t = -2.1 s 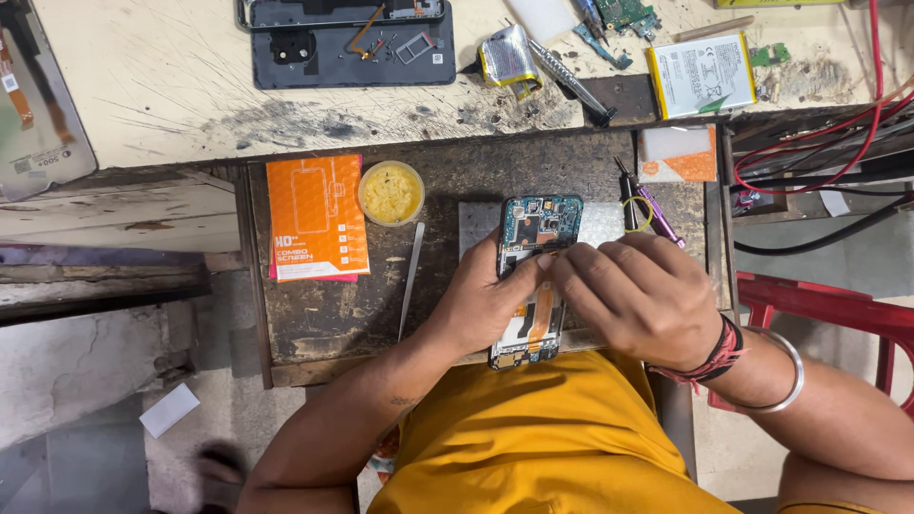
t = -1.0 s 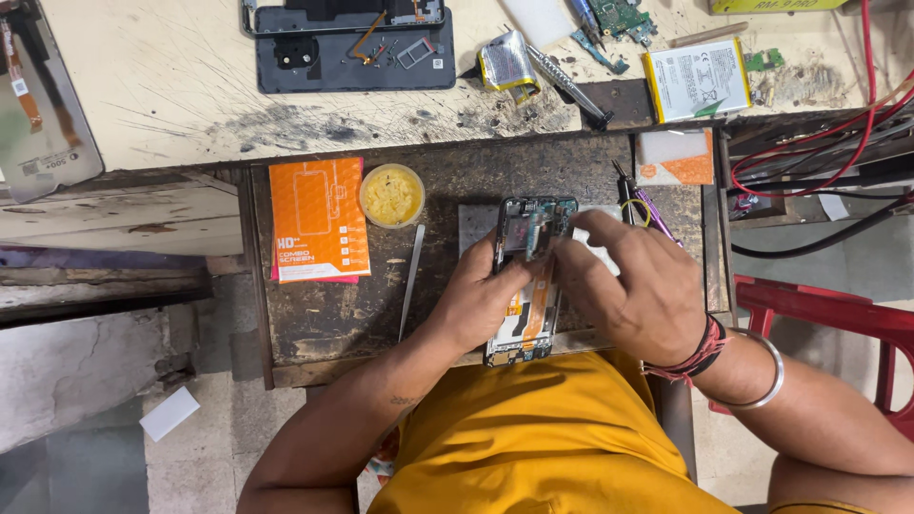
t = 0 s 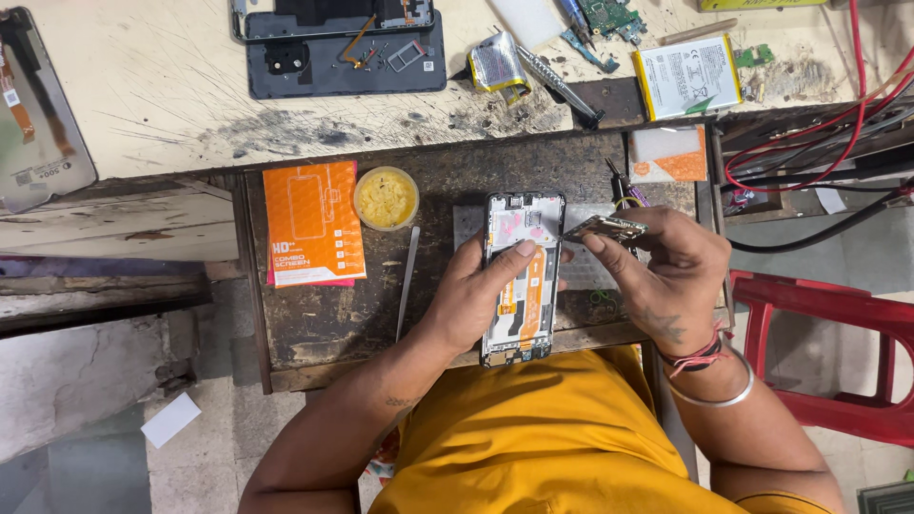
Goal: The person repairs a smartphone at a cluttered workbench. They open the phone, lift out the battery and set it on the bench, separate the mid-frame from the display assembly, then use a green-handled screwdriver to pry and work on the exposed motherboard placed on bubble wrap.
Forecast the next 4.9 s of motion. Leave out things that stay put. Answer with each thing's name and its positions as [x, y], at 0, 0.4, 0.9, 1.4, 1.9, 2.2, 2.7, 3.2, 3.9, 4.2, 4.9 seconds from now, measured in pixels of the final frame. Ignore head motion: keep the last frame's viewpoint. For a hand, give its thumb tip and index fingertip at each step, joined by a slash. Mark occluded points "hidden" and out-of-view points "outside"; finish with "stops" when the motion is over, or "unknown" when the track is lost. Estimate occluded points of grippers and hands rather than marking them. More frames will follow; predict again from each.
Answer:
phone chassis with orange flex cables: [521, 280] [522, 283] [522, 285] [521, 282] [523, 282] [523, 283] [525, 288] [527, 289] [526, 287] [525, 287] [506, 265]
blue-green phone motherboard: [603, 228] [632, 215] [656, 196] [600, 204] [587, 229] stops
left hand: [525, 245]/[548, 236] [529, 247]/[554, 232] [529, 251]/[555, 237] [519, 247]/[553, 233] [507, 244]/[550, 231] [494, 241]/[537, 233] [487, 235]/[544, 244] [483, 240]/[543, 245] [477, 233]/[543, 240] [471, 226]/[551, 230] [427, 235]/[530, 209]
right hand: [592, 238]/[617, 223] [616, 220]/[638, 223] [636, 195]/[664, 198] [608, 215]/[619, 184] [611, 222]/[622, 206] [550, 283]/[544, 246] [556, 290]/[546, 263] [565, 295]/[550, 265] [552, 283]/[550, 259] [566, 278]/[584, 245] [552, 311]/[547, 311]

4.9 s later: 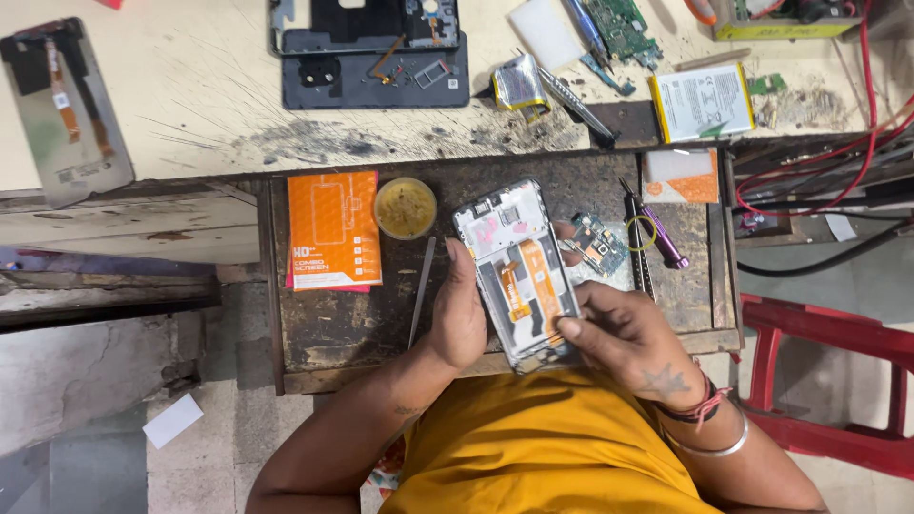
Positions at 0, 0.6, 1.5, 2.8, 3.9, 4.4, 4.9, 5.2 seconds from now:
phone chassis with orange flex cables: [520, 278] [334, 167] [232, 63] [245, 88] stops
blue-green phone motherboard: [597, 244] [582, 237] [584, 234] [569, 254] [543, 259] stops
left hand: [446, 245]/[546, 224] [326, 177]/[301, 122] [232, 75]/[167, 33] [553, 269]/[559, 241] [524, 269]/[529, 250] [536, 303]/[529, 220] [527, 288]/[539, 234] [519, 282]/[538, 238]
right hand: [564, 326]/[558, 326] [591, 263]/[604, 240] [589, 259]/[589, 232] [572, 294]/[571, 250] outside unknown

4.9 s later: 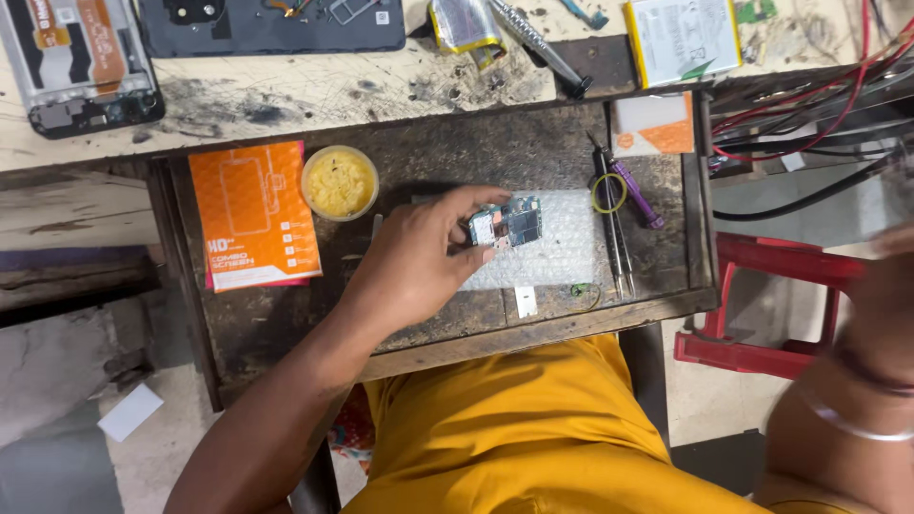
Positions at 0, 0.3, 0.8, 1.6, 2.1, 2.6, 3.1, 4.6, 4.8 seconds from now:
green-handled soldering iron: hidden [652, 280] [621, 295] [612, 292] stops
left hand: [489, 257]/[500, 195] [480, 250]/[498, 200] [475, 243]/[495, 197] stops
right hand: [871, 268]/[857, 240] [662, 286]/[661, 272] [617, 295]/[624, 285] [611, 294]/[615, 282] stops

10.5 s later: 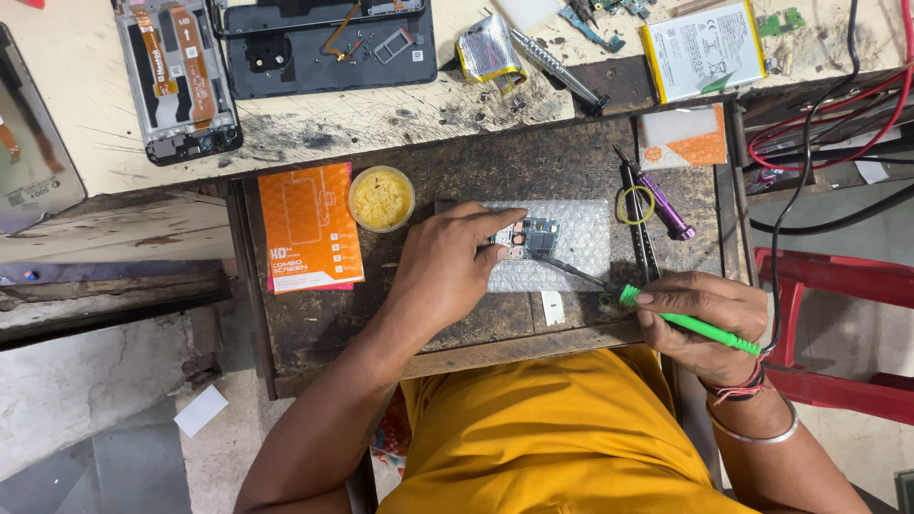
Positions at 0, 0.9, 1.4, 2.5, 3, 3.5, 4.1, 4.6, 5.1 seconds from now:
green-handled soldering iron: [643, 301] [680, 294] [703, 289] [656, 290] stops
right hand: [644, 304]/[645, 296] outside [716, 287]/[715, 279] [654, 288]/[658, 280] stops

